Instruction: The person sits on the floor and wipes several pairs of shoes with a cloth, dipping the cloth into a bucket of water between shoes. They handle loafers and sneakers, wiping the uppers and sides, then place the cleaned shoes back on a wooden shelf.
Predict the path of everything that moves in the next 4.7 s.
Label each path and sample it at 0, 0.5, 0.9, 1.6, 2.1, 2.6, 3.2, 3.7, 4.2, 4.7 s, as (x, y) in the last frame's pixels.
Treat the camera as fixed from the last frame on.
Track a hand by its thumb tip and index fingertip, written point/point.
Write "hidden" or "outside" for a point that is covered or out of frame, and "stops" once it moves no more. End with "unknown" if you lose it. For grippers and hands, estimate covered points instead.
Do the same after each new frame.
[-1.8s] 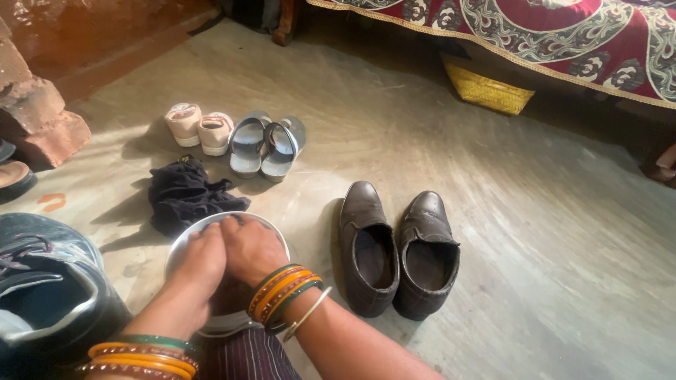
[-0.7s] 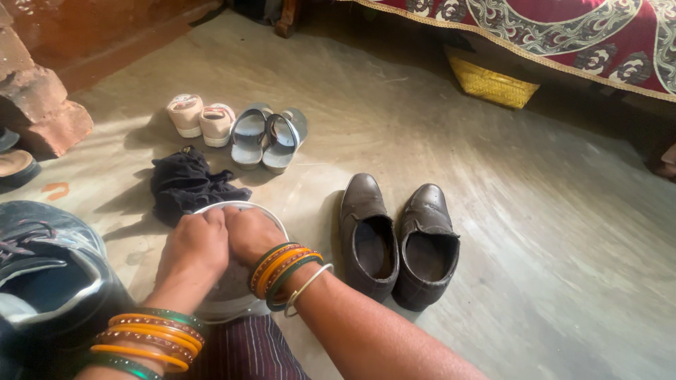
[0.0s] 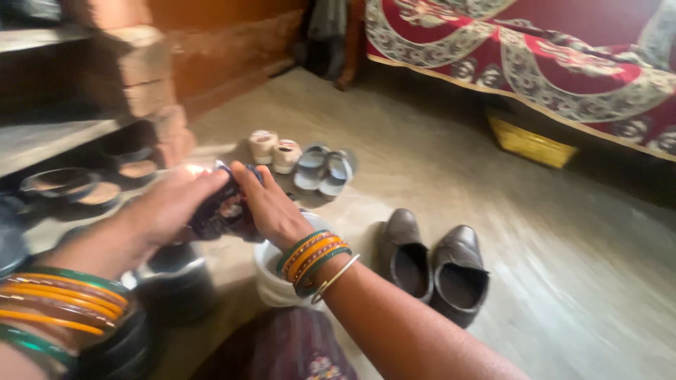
dark blue patterned wiping cloth: (224, 208) outside outside outside outside outside outside outside hidden hidden
left hand: (221, 176)/(233, 193) outside outside outside outside outside outside outside outside outside
right hand: (241, 187)/(230, 165) outside outside outside outside outside outside outside unknown

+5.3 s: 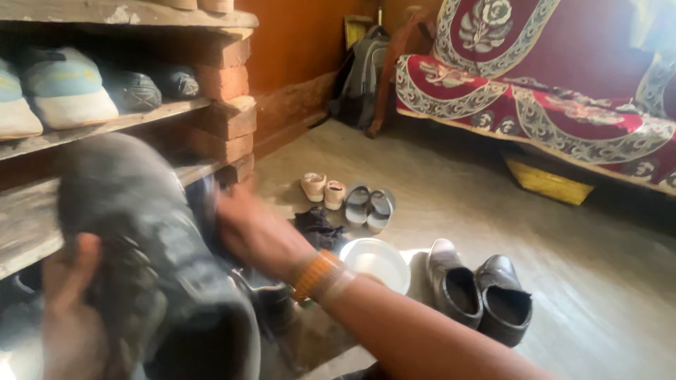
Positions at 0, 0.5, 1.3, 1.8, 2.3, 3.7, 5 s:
dark blue patterned wiping cloth: (206, 211) (104, 195) (106, 272) (118, 244) (125, 277) (222, 245) (167, 227)
black lace-up work shoe: (158, 264) (178, 293) (154, 279) (118, 246) (142, 275) (124, 268) (117, 238)
left hand: (87, 241)/(96, 228) (112, 250)/(108, 241) (99, 250)/(105, 243) (90, 238)/(81, 237) (90, 250)/(85, 242) (55, 259)/(114, 237) (83, 246)/(126, 233)
right hand: (233, 234)/(213, 215) (132, 218)/(123, 186) (146, 287)/(140, 259) (96, 306)/(84, 279) (142, 266)/(123, 238) (204, 253)/(212, 226) (116, 282)/(105, 258)

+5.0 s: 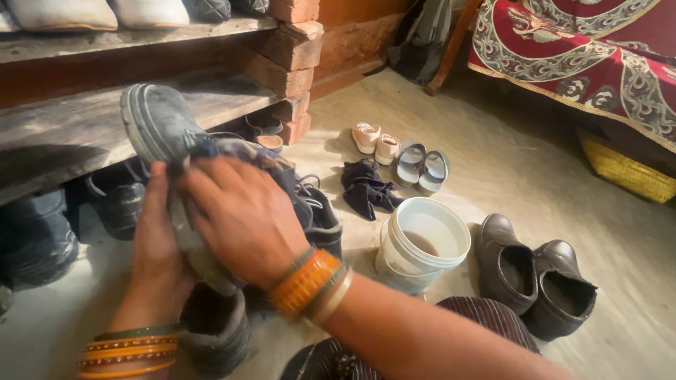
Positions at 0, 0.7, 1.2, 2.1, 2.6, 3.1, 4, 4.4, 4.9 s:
dark blue patterned wiping cloth: (243, 158) (213, 168) (288, 175) (285, 132) (209, 203) (231, 215) (208, 205) (249, 200) (320, 184)
black lace-up work shoe: (185, 164) (165, 160) (189, 185) (228, 200) (204, 168) (224, 180) (202, 189) (208, 184) (245, 204)
left hand: (154, 167)/(193, 161) (134, 171)/(184, 166) (117, 179)/(177, 160) (165, 198)/(221, 186) (141, 173)/(197, 176) (164, 228)/(209, 216) (174, 230)/(195, 212) (181, 238)/(173, 211) (220, 249)/(212, 215)
right hand: (191, 208)/(181, 182) (198, 255)/(176, 234) (287, 206)/(282, 182) (258, 136)/(283, 108) (203, 244)/(208, 191) (216, 307)/(206, 261) (210, 226)/(217, 178) (243, 144)/(247, 118) (319, 184)/(325, 168)

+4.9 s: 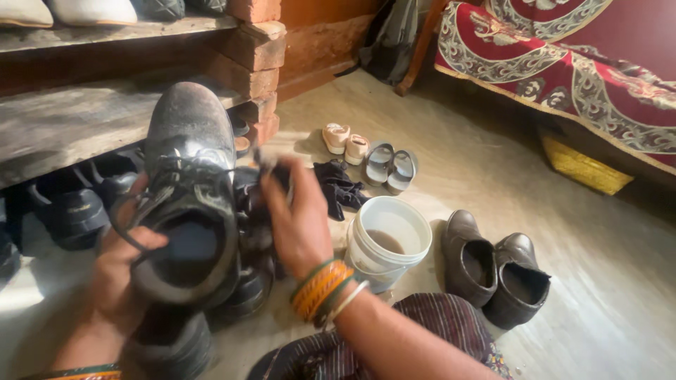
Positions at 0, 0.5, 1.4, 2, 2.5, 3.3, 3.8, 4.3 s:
dark blue patterned wiping cloth: (269, 179) (182, 119) (221, 81) (123, 214) (44, 235) (27, 330) (36, 319) (266, 216)
black lace-up work shoe: (188, 201) (203, 213) (192, 223) (54, 240) (20, 310) (30, 342) (61, 349) hidden
left hand: (165, 247)/(157, 212) (167, 247)/(159, 175) (147, 248)/(124, 167) outside/(1, 224) outside outside outside (242, 189)/(260, 191)
right hand: (266, 179)/(275, 164) (185, 135)/(174, 115) (230, 92)/(236, 68) (128, 212)/(137, 192) (37, 245)/(56, 205) (64, 331)/(17, 306) (50, 334)/(21, 302) (281, 207)/(277, 181)

